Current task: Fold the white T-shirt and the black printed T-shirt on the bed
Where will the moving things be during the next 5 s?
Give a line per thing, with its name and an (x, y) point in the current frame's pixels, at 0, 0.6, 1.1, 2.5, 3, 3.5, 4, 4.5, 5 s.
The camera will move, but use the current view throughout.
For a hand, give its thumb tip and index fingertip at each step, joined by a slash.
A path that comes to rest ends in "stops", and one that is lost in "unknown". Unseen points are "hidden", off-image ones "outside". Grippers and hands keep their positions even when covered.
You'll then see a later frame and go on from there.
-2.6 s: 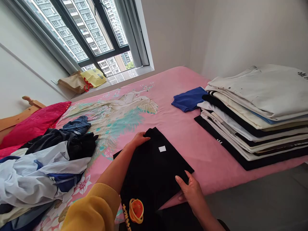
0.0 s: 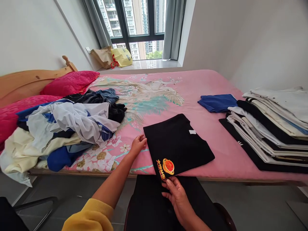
black printed T-shirt: (176, 145) (176, 144) (177, 144) (175, 182) (176, 185) (190, 189) (177, 136) stops
left hand: (147, 138)/(146, 134) (148, 129)/(147, 126) (148, 130)/(147, 126) (142, 194)/(147, 183) (149, 185)/(153, 178) (147, 179)/(154, 168) (157, 144)/(156, 139) (156, 152)/(149, 148) (158, 156)/(152, 158)
right hand: (169, 180)/(168, 177) (162, 184)/(163, 179) (153, 190)/(156, 183) unknown

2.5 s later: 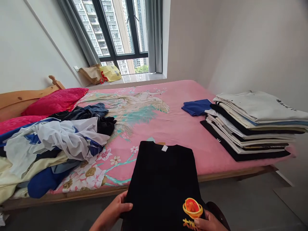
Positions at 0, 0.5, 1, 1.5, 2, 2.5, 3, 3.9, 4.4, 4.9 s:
black printed T-shirt: (165, 186) (166, 190) (176, 190) (163, 142) (163, 142) (164, 143) (163, 143) (163, 152) stops
left hand: (132, 203)/(138, 193) (140, 194)/(144, 187) (136, 187)/(143, 176) (145, 152)/(145, 147) (145, 160)/(140, 157) (147, 163)/(143, 167) (148, 163)/(143, 170) (145, 162)/(147, 155) (149, 138)/(144, 133) (142, 129)/(142, 131)

